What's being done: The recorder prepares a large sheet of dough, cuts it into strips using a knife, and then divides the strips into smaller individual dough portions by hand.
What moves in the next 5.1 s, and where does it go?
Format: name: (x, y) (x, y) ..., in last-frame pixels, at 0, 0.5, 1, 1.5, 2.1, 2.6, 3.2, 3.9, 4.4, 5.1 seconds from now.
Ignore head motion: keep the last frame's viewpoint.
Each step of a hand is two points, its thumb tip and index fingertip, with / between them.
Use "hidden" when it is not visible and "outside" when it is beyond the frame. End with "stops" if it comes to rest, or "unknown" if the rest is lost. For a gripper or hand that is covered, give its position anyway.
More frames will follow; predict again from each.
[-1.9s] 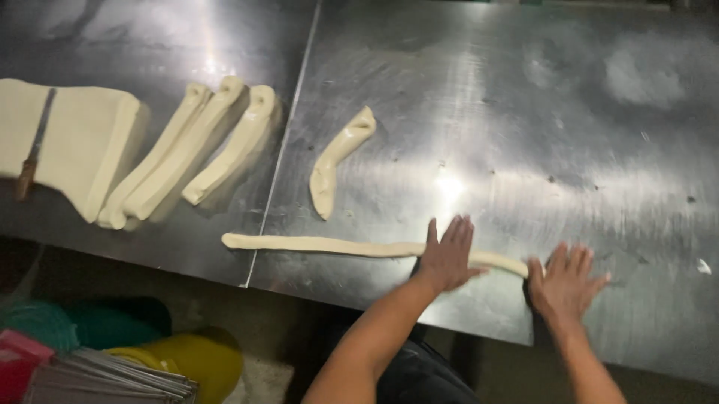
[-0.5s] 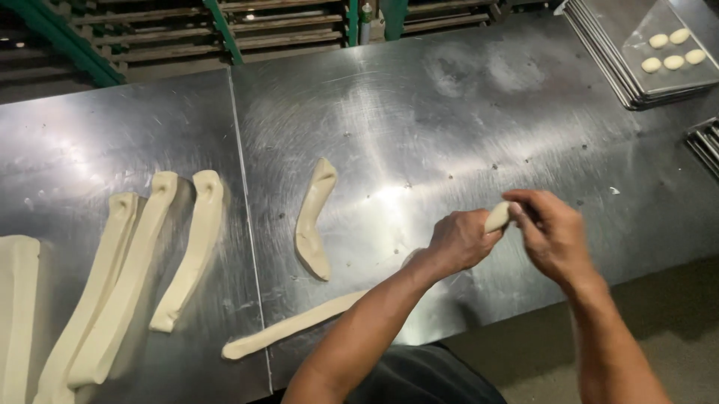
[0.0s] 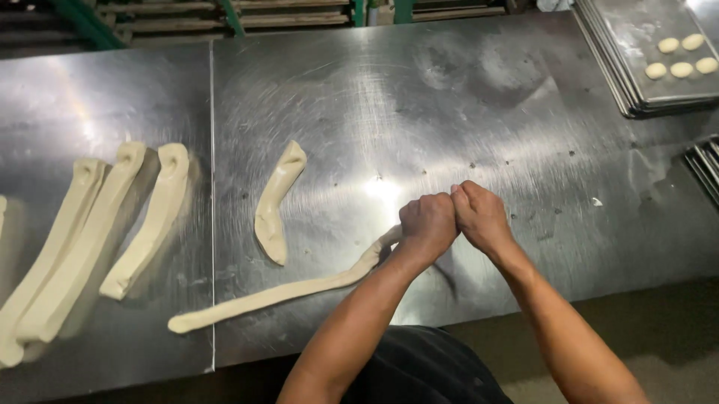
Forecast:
long thin dough rope: (331, 282) (336, 296) (349, 301) (285, 304) (274, 295) (275, 299) (267, 308) (259, 303) (228, 325) (211, 329)
small dough piece: hidden (483, 158) (469, 126) stops
left hand: (454, 214)/(448, 214) (411, 217)/(409, 175) (475, 220)/(470, 215) (361, 212)/(360, 186) (376, 239)/(377, 242) (357, 235)/(359, 186) (364, 252)/(366, 251) (304, 243)/(309, 203) (330, 243)/(332, 249) (349, 250)/(351, 244)
right hand: (456, 187)/(461, 198) (457, 214)/(454, 190) (470, 196)/(464, 196) (394, 221)/(390, 198) (373, 212)/(376, 218) (363, 231)/(359, 208) (360, 215)/(367, 230) (294, 237)/(299, 209) (333, 214)/(345, 227) (345, 225)/(351, 209)

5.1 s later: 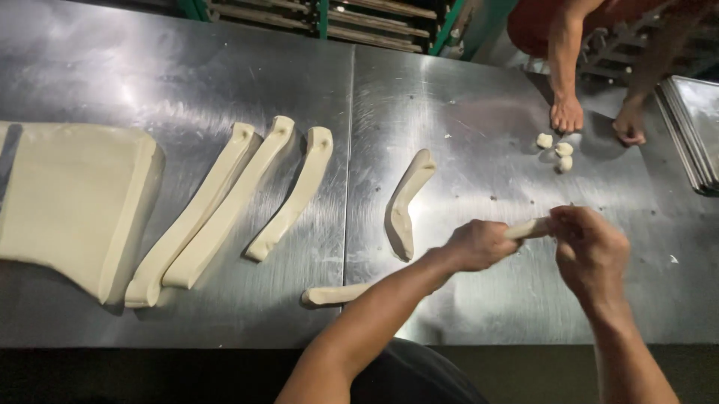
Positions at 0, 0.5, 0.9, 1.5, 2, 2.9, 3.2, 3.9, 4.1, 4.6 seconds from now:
long thin dough rope: (365, 292) (380, 277) (358, 284) (390, 264) (428, 268) (347, 285) (376, 262) (315, 288) (372, 276) (391, 265)
left hand: (520, 246)/(515, 242) (509, 222)/(503, 223) (509, 241)/(509, 206) (489, 218)/(486, 223) (481, 236)/(486, 213) (450, 233)/(465, 191) (467, 241)/(459, 241) (403, 223)/(404, 214) (426, 251)/(441, 211) (475, 229)/(468, 229)
right hand: (548, 222)/(550, 210) (529, 242)/(524, 258) (515, 243)/(519, 224) (517, 231)/(505, 241) (500, 229)/(498, 221) (488, 231)/(494, 209) (490, 219)/(491, 205) (465, 287)/(468, 286) (465, 254)/(472, 230) (489, 208)/(482, 220)

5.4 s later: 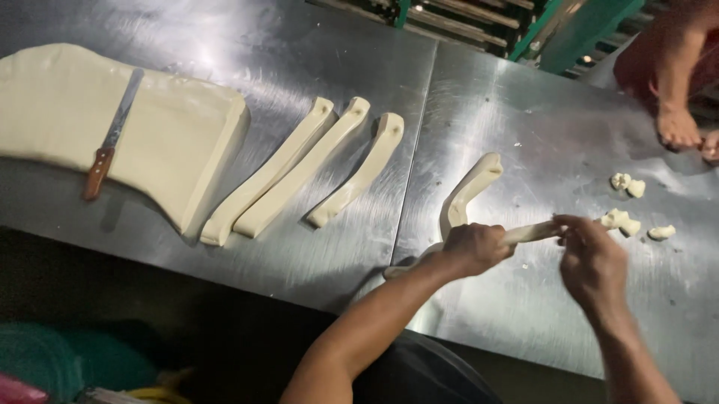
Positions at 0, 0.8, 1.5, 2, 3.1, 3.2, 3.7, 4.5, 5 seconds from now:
long thin dough rope: (511, 236) (442, 243) (534, 230) (440, 241) hidden hidden (463, 204) (339, 208) (465, 201)
left hand: (514, 247)/(500, 244) (510, 235)/(504, 240) (538, 245)/(523, 239) (485, 221)/(485, 220) (515, 222)/(497, 223) (474, 218)/(465, 212) (467, 213)/(464, 205) (400, 199)/(405, 187) (470, 215)/(462, 211)
right hand: (560, 232)/(559, 216) (530, 235)/(523, 253) (569, 222)/(573, 213) (527, 271)/(526, 284) (520, 246)/(517, 264) (507, 276)/(511, 291) (480, 203)/(483, 192) (493, 237)/(484, 229) (483, 192)/(477, 183)

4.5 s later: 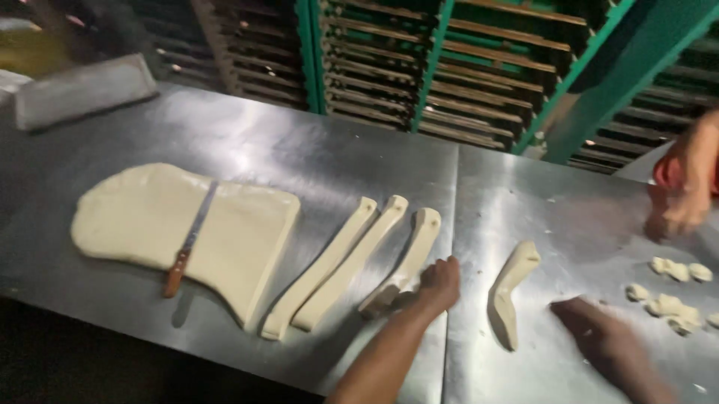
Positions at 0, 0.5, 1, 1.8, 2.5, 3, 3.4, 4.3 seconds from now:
long thin dough rope: (393, 299) (522, 284) (458, 288) (504, 288) (512, 292) (517, 295) hidden hidden
left hand: (451, 285)/(453, 272) (530, 297)/(520, 293) (506, 277)/(500, 278) (494, 300)/(482, 300) (461, 294)/(460, 279) (515, 302)/(508, 296) (543, 316)/(539, 317) (461, 341)/(453, 333)
right hand: (555, 315)/(543, 308) (539, 275)/(529, 265) (526, 278)/(526, 297) (523, 285)/(520, 275) (543, 319)/(539, 305) (540, 291)/(542, 282) (561, 287)/(551, 291) (572, 307)/(573, 317)

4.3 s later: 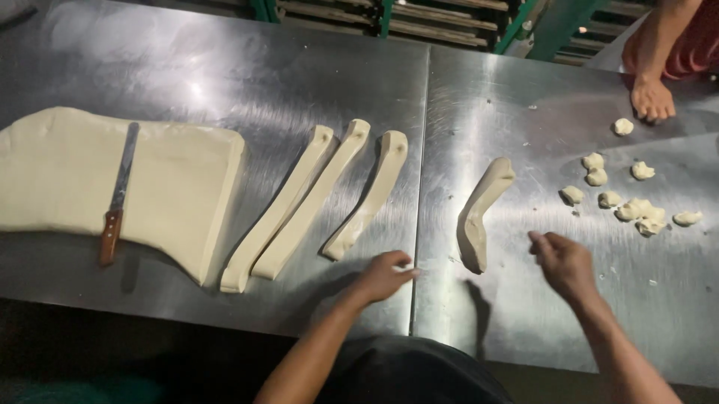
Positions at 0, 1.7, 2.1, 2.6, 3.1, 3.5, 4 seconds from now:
short bent dough strip: (473, 213) (512, 266) (449, 278) (411, 287) (438, 289) (451, 266) (416, 287)
left hand: (418, 274)/(413, 266) (400, 261)/(406, 244) (381, 286)/(383, 260) (324, 303)/(321, 285) (410, 326)/(406, 290) (438, 259)/(413, 225) outside
right hand: (530, 238)/(530, 247) (630, 273)/(637, 236) (398, 298)/(397, 258) (412, 279)/(417, 261) (471, 324)/(477, 292) (485, 247)/(501, 217) (469, 301)/(464, 270)

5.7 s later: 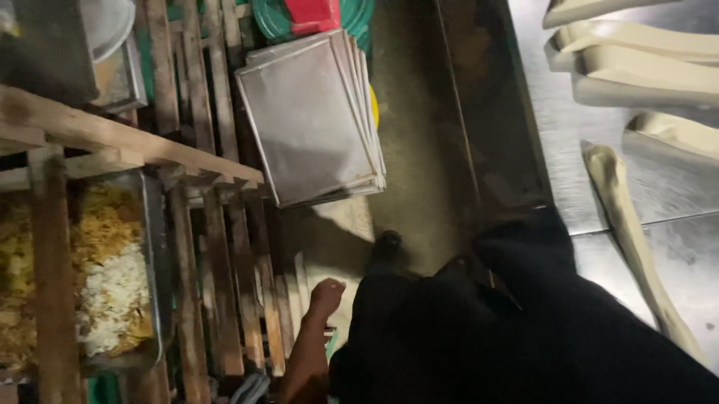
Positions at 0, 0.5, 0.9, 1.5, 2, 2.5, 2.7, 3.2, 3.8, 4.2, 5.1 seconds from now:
short bent dough strip: (638, 256) (638, 256) (631, 304) outside (611, 321) outside outside outside (704, 302) outside (703, 298)
left hand: (344, 282)/(338, 286) (305, 248)/(300, 244) (469, 221)/(468, 211) (687, 302)/outside (564, 238)/(601, 226) (638, 283)/(677, 268) outside outside (708, 310)/(699, 309) outside (704, 322)/(707, 318)
right hand: outside/(580, 355) (591, 291)/(592, 285) (570, 378)/(606, 389) (676, 371)/outside (536, 394)/(556, 394) outside outside outside (700, 362)/(683, 359) outside (683, 363)/(683, 354)

